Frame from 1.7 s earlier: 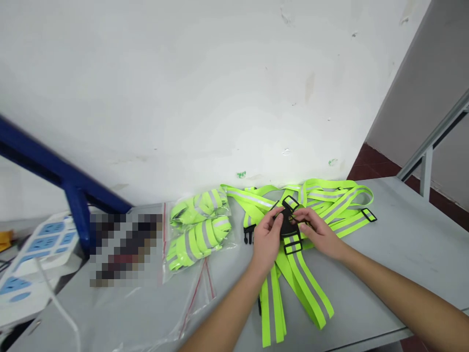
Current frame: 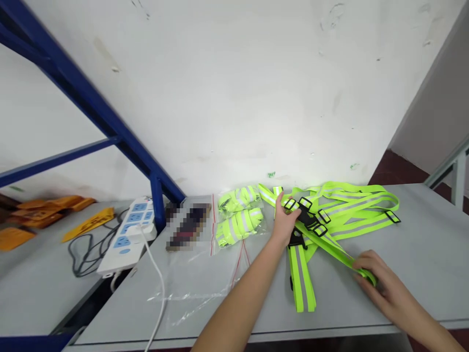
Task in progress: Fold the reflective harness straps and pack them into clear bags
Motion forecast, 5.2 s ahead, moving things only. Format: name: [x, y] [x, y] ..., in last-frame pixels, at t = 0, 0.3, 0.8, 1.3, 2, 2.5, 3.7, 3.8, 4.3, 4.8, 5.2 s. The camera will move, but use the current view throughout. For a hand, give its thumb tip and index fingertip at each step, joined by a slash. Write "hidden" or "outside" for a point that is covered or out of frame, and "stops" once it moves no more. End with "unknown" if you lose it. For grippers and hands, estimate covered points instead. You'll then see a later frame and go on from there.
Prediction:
neon yellow reflective harness with black buckle: [322, 223] [334, 224] [336, 225] [342, 227] [347, 227] [347, 228] [344, 224] [343, 223] [335, 221] [330, 223] [333, 224]
left hand: [301, 209]/[284, 192] [279, 197]/[271, 189] [254, 194]/[246, 187] [287, 204]/[281, 196] [292, 212]/[280, 218] [312, 234]/[307, 229] [270, 214]/[280, 201] [268, 212]/[276, 198] [257, 208]/[261, 193] [248, 207]/[251, 192] [258, 198]/[253, 193]
right hand: [359, 279]/[352, 272] [392, 268]/[391, 254] [419, 259]/[423, 253] [440, 259]/[455, 259] [428, 245]/[429, 240] [393, 248]/[406, 238] [398, 261]/[402, 252] [396, 260]/[401, 251] [397, 255]/[393, 241] [420, 261]/[403, 247] [425, 259]/[418, 244]

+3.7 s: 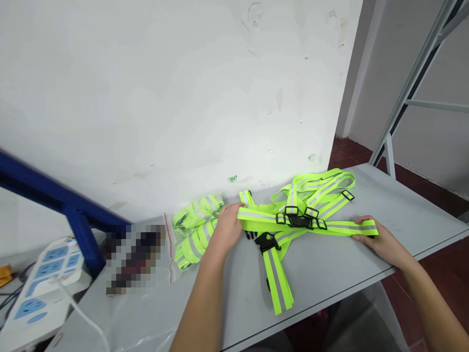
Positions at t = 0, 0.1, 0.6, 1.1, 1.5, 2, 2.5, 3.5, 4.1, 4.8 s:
neon yellow reflective harness with black buckle: [308, 213] [307, 212] [300, 212] [295, 215] [298, 216] [304, 211] [306, 217] [309, 215] [300, 210] [296, 210]
left hand: [235, 221]/[245, 205] [232, 219]/[241, 202] [220, 219]/[222, 201] [209, 220]/[210, 203] [218, 208]/[212, 203] [228, 211]/[228, 203] [235, 212]/[237, 206] [270, 214]/[268, 212] [265, 218]/[260, 210] [264, 212]/[259, 210]
right hand: [354, 234]/[357, 225] [353, 233]/[356, 224] [353, 229]/[350, 217] [369, 229]/[358, 220] [373, 226]/[368, 215] [375, 222]/[367, 213] [371, 218]/[369, 209] [339, 218]/[335, 213] [313, 230]/[299, 216] [297, 228]/[283, 213]

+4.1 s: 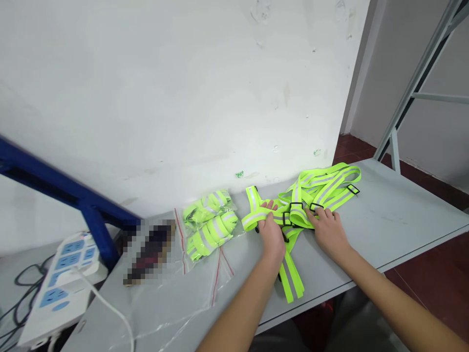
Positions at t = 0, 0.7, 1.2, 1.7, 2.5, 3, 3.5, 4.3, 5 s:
neon yellow reflective harness with black buckle: [306, 203] [302, 204] [301, 203] [304, 203] [309, 200] [311, 198] [297, 199] [303, 200] [305, 199]
left hand: [272, 211]/[268, 204] [272, 205]/[267, 203] [281, 210]/[267, 201] [277, 208]/[275, 198] [294, 200]/[295, 200] [278, 206]/[281, 204] [244, 197]/[257, 204] [291, 213]/[294, 203] [293, 219]/[293, 202]
right hand: [319, 222]/[306, 210] [303, 221]/[290, 206] [303, 227]/[297, 211] [321, 219]/[314, 210] [319, 218]/[312, 211] [315, 218]/[313, 211] [289, 217]/[281, 206] [290, 221]/[286, 222] [309, 212]/[313, 211]

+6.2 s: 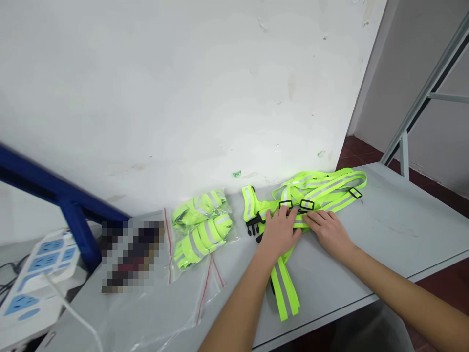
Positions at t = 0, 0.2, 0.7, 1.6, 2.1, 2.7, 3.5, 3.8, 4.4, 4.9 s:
left hand: [298, 227]/[298, 210] [297, 227]/[299, 212] [289, 222]/[297, 211] [294, 222]/[296, 205] [294, 212]/[296, 208] [295, 216]/[294, 221] [295, 212]/[296, 209] [296, 217]/[296, 213] [298, 219]/[298, 210] [298, 230]/[294, 207]
right hand: [314, 226]/[303, 219] [311, 230]/[303, 219] [312, 219]/[307, 222] [312, 213]/[311, 216] [302, 215]/[309, 214] [308, 206]/[312, 209] [301, 223]/[309, 219] [305, 218]/[310, 220] [304, 220]/[309, 222] [316, 227]/[312, 230]

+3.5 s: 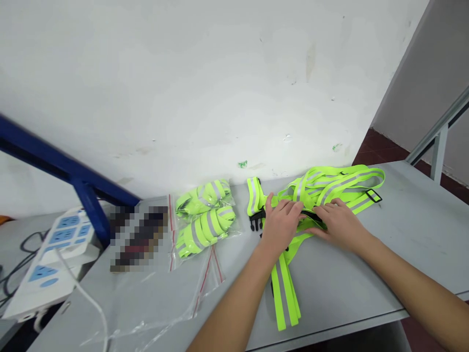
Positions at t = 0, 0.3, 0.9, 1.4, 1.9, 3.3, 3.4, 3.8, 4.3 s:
neon yellow reflective harness with black buckle: [319, 200] [320, 199] [321, 201] [320, 205] [327, 195] [342, 184] [340, 181] [329, 171] [330, 203]
left hand: [303, 212]/[303, 209] [303, 216]/[303, 213] [306, 220]/[307, 210] [304, 232]/[303, 206] [274, 212]/[280, 195] unknown
right hand: [308, 224]/[317, 220] [313, 218]/[319, 221] [312, 221]/[317, 224] [325, 232]/[320, 234] [337, 204]/[330, 204] [351, 170]/[336, 172] [358, 167]/[342, 168] [384, 165]/[372, 166] [381, 192]/[381, 195]

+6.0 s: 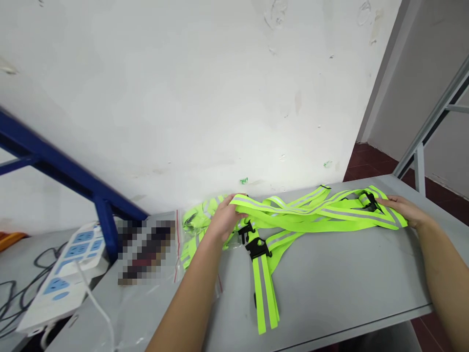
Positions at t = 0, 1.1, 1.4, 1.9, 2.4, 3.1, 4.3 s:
neon yellow reflective harness with black buckle: [319, 213] [312, 212] [320, 215] [326, 216] [325, 211] [326, 204] [309, 224]
left hand: [242, 200]/[243, 194] [224, 199]/[229, 188] [242, 220]/[245, 205] [337, 247]/[323, 208] [312, 221]/[317, 206] [285, 207]/[292, 200] [230, 228]/[241, 214]

